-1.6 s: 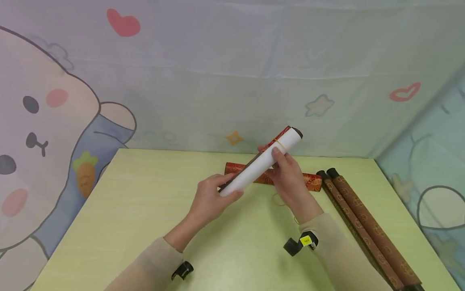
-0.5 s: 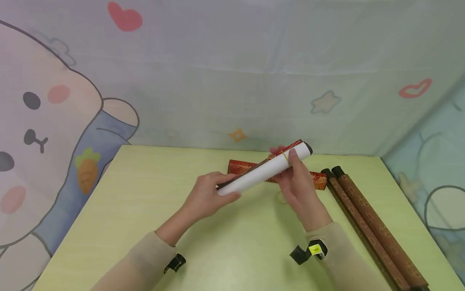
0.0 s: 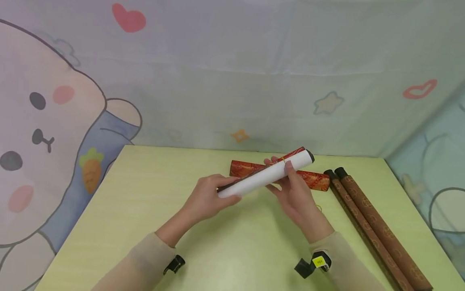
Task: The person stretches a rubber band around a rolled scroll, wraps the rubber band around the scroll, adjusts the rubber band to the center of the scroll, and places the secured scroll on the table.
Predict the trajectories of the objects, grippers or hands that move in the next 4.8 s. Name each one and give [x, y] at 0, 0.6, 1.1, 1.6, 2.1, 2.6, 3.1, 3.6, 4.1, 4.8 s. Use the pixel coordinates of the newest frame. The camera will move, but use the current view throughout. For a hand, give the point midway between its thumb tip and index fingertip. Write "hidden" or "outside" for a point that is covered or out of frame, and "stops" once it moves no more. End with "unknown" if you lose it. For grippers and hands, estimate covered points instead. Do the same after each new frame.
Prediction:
white rolled scroll: [265, 175] [265, 174] [265, 173] [268, 169] [269, 166] stops
yellow rubber band: [285, 163] [284, 161] [282, 165] [284, 162] [282, 159] [283, 156] [278, 161] [273, 157] [279, 160] [273, 157]
right hand: [276, 157] [274, 155] [281, 151] [266, 157] [266, 154] [275, 149] [283, 147] [267, 154] [277, 145] [264, 157]

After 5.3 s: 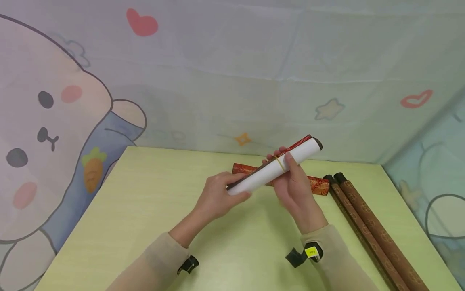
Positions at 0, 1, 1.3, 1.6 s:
right hand: [278, 150] [277, 146] [268, 155] [278, 150]

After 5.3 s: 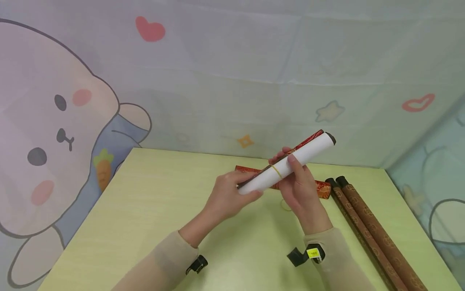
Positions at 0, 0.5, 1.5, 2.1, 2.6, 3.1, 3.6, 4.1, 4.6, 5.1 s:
white rolled scroll: [286, 166] [286, 163] [286, 165] [277, 165] [251, 171] [225, 176] [203, 181] [187, 183] [176, 189] [173, 187]
yellow rubber band: [277, 171] [270, 168] hidden [263, 174] [240, 178] [217, 182] [195, 186] [182, 187] [178, 188] [177, 184]
left hand: [258, 181] [258, 181] [257, 179] [250, 180] [228, 185] [206, 188] [186, 191] [173, 191] [170, 191] [169, 189]
right hand: [280, 152] [260, 165] [261, 165] [265, 165] [267, 172] [263, 181] [266, 188] [272, 190] [276, 188] [282, 193]

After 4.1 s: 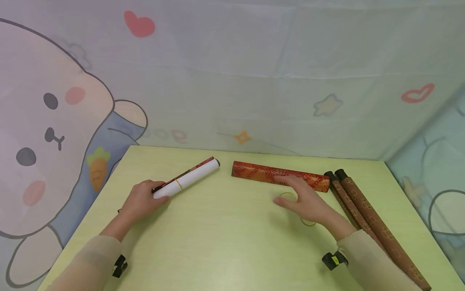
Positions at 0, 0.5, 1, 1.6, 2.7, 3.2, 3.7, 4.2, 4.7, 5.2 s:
white rolled scroll: [185, 180] [174, 186] [171, 184] stops
yellow rubber band: [286, 199] [286, 199] [286, 199] [286, 199] [286, 198] [285, 198] [282, 195] [271, 189] [268, 189] [267, 187]
left hand: [171, 188] [168, 188] [167, 186] [176, 181] [229, 184] [238, 188] [245, 189] [257, 185] stops
right hand: [270, 186] [274, 183] [281, 188] [282, 197] [283, 200] [283, 198] [282, 193] [272, 189] [271, 188] [268, 186]

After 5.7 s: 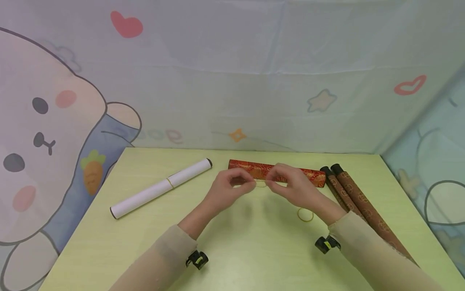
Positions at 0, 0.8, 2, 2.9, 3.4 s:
yellow rubber band: [260, 184] [255, 180] [255, 174] [235, 175] [231, 176]
left hand: [252, 182] [246, 172] [247, 169] [240, 165] [237, 170]
right hand: [263, 181] [256, 176] [262, 177] [260, 177] [269, 170]

